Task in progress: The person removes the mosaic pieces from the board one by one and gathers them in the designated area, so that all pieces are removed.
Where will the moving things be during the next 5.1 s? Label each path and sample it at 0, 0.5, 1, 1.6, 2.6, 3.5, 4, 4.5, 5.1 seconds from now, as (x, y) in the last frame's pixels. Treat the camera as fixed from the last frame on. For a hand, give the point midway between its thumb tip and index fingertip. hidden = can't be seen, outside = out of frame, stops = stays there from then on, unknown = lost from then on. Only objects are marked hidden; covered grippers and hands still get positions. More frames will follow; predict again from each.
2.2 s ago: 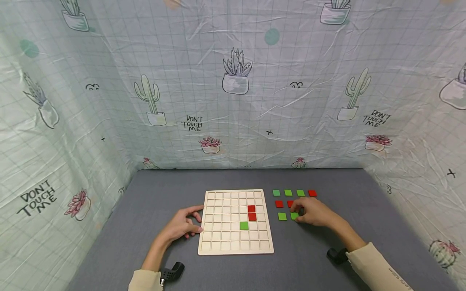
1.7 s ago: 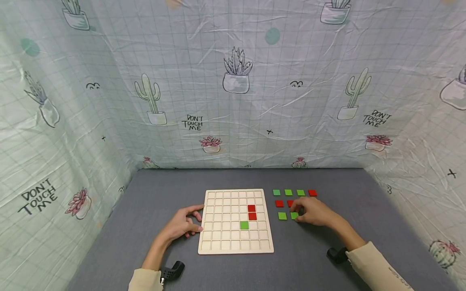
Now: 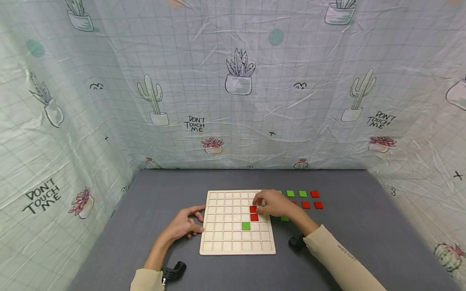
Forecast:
red square mosaic tile: (253, 209) (253, 209) (253, 209) (253, 210) (253, 209) (261, 206) (277, 207) (290, 208) (305, 211)
right hand: (254, 209) (252, 210) (251, 210) (251, 210) (253, 206) (261, 204) (276, 206) (290, 207) (305, 209)

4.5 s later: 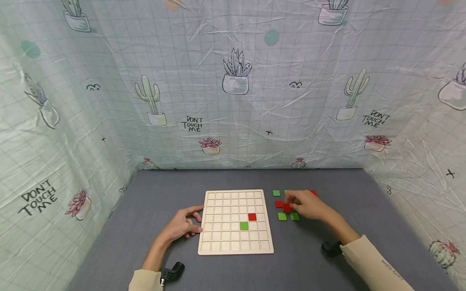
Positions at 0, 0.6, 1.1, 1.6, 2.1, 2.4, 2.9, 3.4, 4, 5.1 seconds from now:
red square mosaic tile: (288, 208) (302, 210) (308, 214) stops
right hand: (287, 206) (302, 209) (308, 212) (307, 217) (306, 217) (307, 218) (306, 218) (306, 217) (302, 213) (261, 212)

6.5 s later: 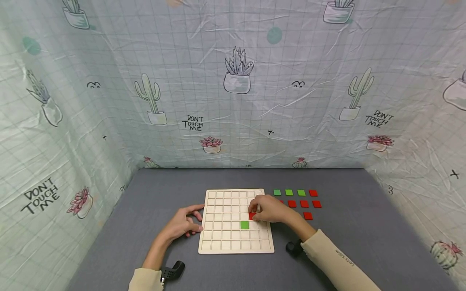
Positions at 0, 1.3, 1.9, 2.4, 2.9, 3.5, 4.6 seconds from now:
red square mosaic tile: (253, 216) (253, 216) (253, 217) (258, 214) (275, 212) (299, 209) (320, 214)
right hand: (250, 217) (251, 213) (251, 214) (256, 211) (273, 208) (298, 206) (320, 212)

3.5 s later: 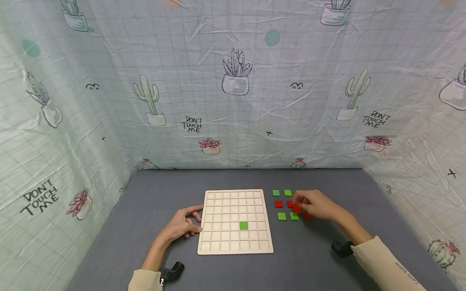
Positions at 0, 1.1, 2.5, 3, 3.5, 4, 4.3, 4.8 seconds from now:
red square mosaic tile: (297, 209) (318, 214) stops
right hand: (296, 206) (318, 212) (316, 218) (310, 212) (286, 210) (265, 213) (257, 215) (249, 218)

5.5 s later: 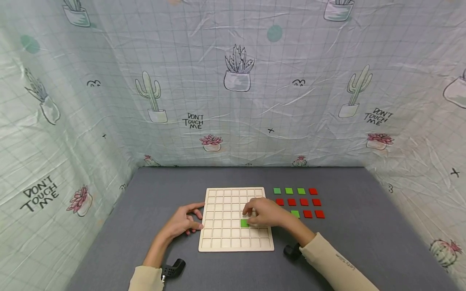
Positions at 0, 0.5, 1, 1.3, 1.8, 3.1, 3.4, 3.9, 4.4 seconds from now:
green square mosaic tile: (245, 223) (244, 223) (244, 223) (244, 223) (244, 222) (249, 221) (259, 219) (279, 223) (286, 227)
right hand: (245, 220) (241, 223) (242, 223) (242, 224) (242, 224) (247, 218) (257, 217) (277, 221) (284, 224)

